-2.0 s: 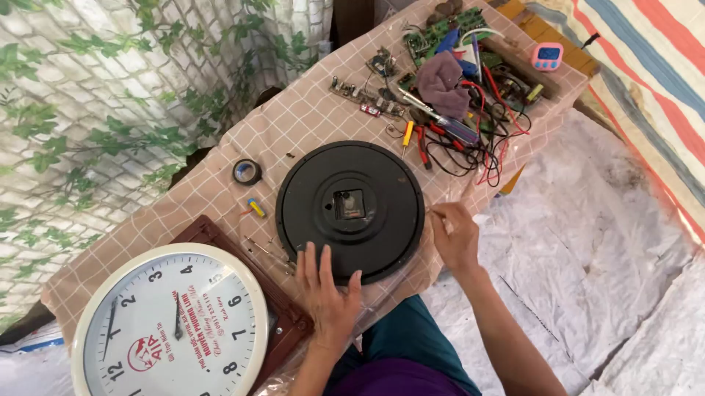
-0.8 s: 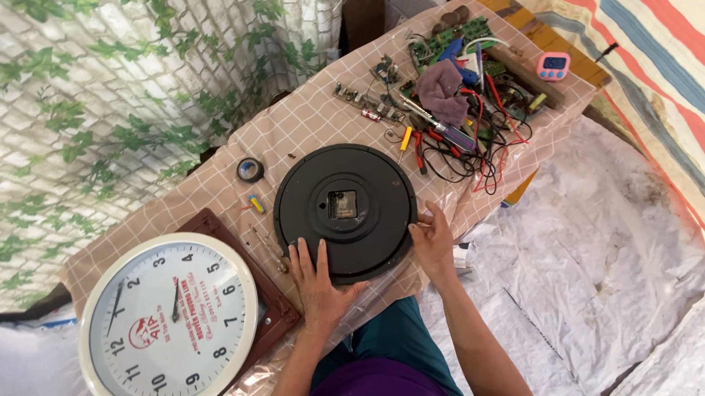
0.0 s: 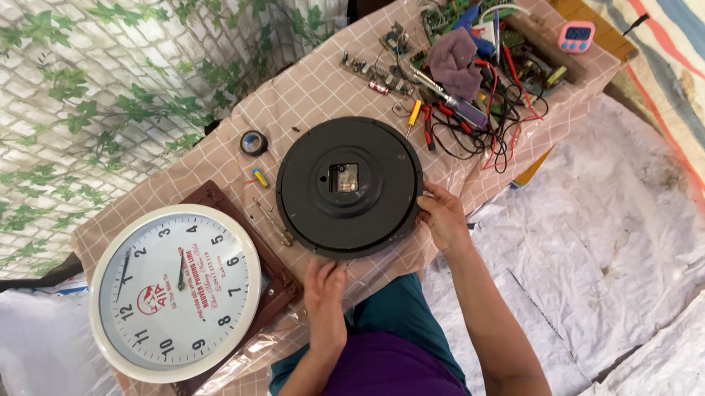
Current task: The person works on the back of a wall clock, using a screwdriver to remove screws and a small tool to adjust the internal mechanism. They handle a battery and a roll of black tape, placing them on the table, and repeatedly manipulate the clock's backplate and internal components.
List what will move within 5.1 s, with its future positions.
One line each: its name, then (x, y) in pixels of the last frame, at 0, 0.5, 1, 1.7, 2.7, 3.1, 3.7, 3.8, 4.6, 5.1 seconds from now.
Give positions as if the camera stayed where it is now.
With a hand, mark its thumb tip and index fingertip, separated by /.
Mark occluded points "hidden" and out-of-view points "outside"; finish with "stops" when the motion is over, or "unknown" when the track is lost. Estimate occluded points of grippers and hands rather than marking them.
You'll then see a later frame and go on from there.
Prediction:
round black wall clock: (349, 187) (351, 185) (351, 187) (347, 187) (337, 192) (323, 194) (323, 193) (324, 194) (332, 193) (333, 194)
left hand: (343, 277)/(313, 260) (328, 224)/(329, 236) (332, 223)/(327, 230) (336, 250)/(329, 236) (323, 252)/(334, 249) (320, 249)/(330, 248) (318, 248)/(330, 244) (317, 248)/(329, 245) (324, 257)/(330, 239) (331, 259)/(337, 242)
right hand: (417, 199)/(420, 182) (420, 192)/(422, 180) (417, 193)/(435, 170) (355, 207)/(348, 199) (297, 156)/(291, 155) (297, 123)/(300, 126) (297, 128)/(296, 130) (297, 128)/(296, 129) (313, 248)/(307, 249) (317, 250)/(311, 253)

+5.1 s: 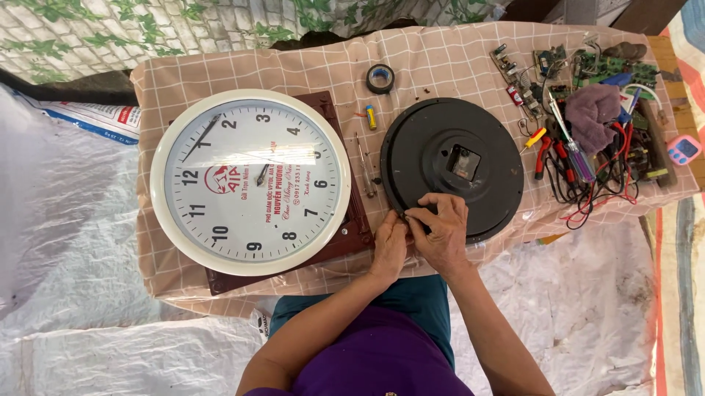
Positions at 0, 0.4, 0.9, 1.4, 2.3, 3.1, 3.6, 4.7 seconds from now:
right hand: (412, 215)/(409, 216) (411, 216)/(409, 216) (411, 216)/(409, 216) (409, 217)/(409, 218) (409, 213)/(409, 215) (412, 217)/(407, 216) (418, 216)/(409, 211) (373, 165)/(368, 154)

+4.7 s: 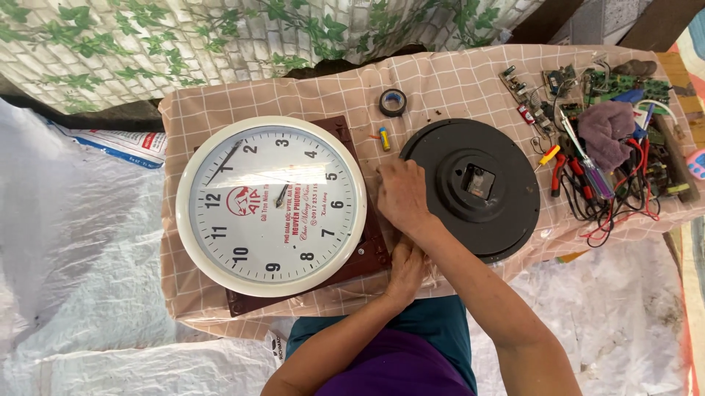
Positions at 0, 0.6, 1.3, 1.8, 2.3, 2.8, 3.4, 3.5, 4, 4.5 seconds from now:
slim clear-handled screwdriver: hidden (373, 171) (459, 217) (460, 249) (458, 250) (452, 245) (446, 235) stops
left hand: (420, 237)/(431, 246) (419, 238)/(430, 240) (420, 242)/(421, 227) (424, 241)/(426, 225) (426, 241)/(431, 228) (423, 242)/(428, 229) (422, 243)/(428, 230) (424, 242)/(429, 229) (423, 243)/(427, 227) (425, 245)/(420, 225)
right hand: (386, 185)/(381, 175) (380, 190)/(391, 189) (478, 224)/(475, 218) (471, 256)/(470, 248) (468, 256)/(468, 248) (458, 247)/(461, 243) (442, 233)/(443, 229) (449, 235)/(447, 229) (449, 235)/(452, 230) (441, 225)/(449, 219)

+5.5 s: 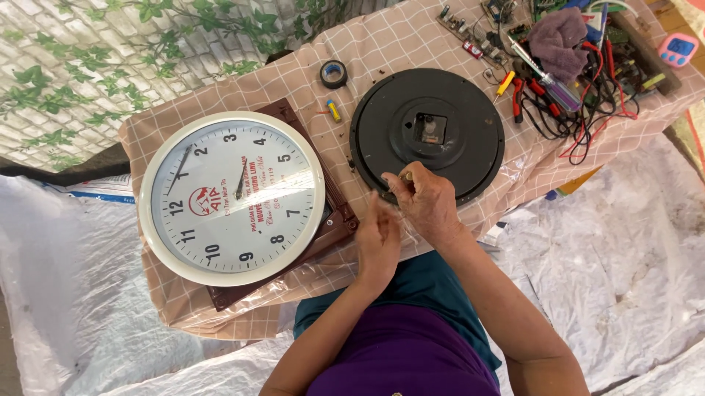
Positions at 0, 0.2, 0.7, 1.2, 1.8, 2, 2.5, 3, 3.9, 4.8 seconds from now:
slim clear-handled screwdriver: (399, 184) (397, 183) (394, 169) (392, 176) (391, 178) (391, 178) (389, 177) (389, 176) (393, 175) (401, 186)
left hand: (397, 219)/(375, 190) (389, 194)/(393, 186) (394, 179)/(395, 179) (396, 182)/(400, 177) (400, 179)/(399, 174) (398, 176)/(402, 176) (396, 175)/(394, 178) (396, 180)/(395, 177) (399, 180)/(399, 180) (337, 147)/(340, 137)
right hand: (388, 177)/(403, 184) (385, 176)/(404, 181) (393, 171)/(389, 159) (387, 177)/(393, 169) (393, 169)/(393, 165) (396, 172)/(398, 168) (385, 173)/(391, 169) (390, 167)/(388, 162) (397, 168)/(393, 163) (403, 180)/(404, 174)

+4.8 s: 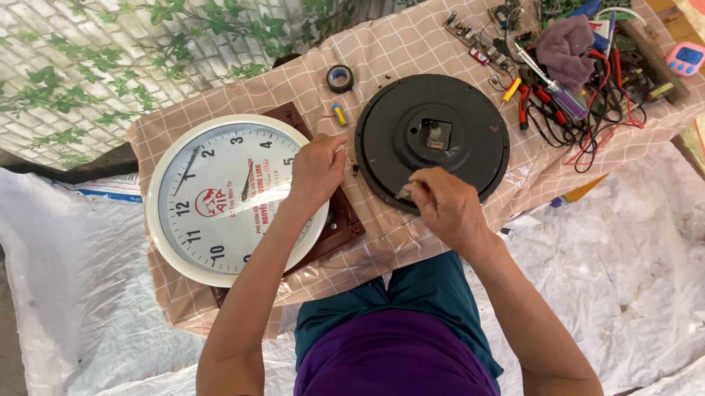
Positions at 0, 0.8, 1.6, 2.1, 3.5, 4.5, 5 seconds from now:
slim clear-handled screwdriver: (408, 191) (440, 226) (451, 239) (468, 241) (457, 242) stops
left hand: (344, 151)/(347, 142) (338, 137)/(334, 135) (349, 93)/(353, 100) (389, 75)/(384, 87) (359, 136)/(345, 136) (359, 136)/(351, 139) (360, 137)/(354, 139)
right hand: (409, 186)/(410, 179) (452, 223)/(449, 218) (481, 230)/(470, 230) (493, 236)/(482, 233) (481, 236)/(471, 235) stops

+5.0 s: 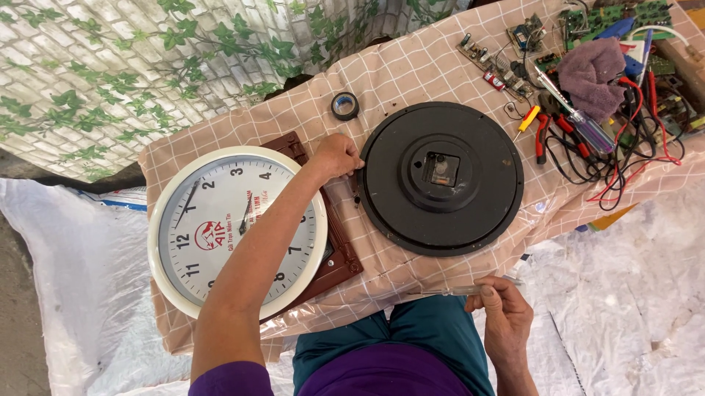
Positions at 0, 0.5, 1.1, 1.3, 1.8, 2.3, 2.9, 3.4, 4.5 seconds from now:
slim clear-handled screwdriver: (460, 290) (424, 221) (370, 153) (368, 153) (367, 154) (364, 153) (364, 147) (362, 148) (357, 145)
left hand: (363, 165)/(356, 167) (360, 153)/(361, 157) (372, 164)/(374, 155) (372, 164)/(374, 157) (372, 166)/(371, 157) (368, 163)/(371, 156) (363, 152)/(367, 154) (364, 152)/(364, 151) (360, 153)/(359, 148)
right hand: (486, 287)/(476, 285) (459, 219)/(451, 212) (371, 145)/(369, 142) (369, 144)/(367, 141) (367, 146)/(368, 142) (363, 145)/(367, 144) (352, 149)/(364, 139) (352, 147)/(365, 148) (348, 146)/(356, 144)

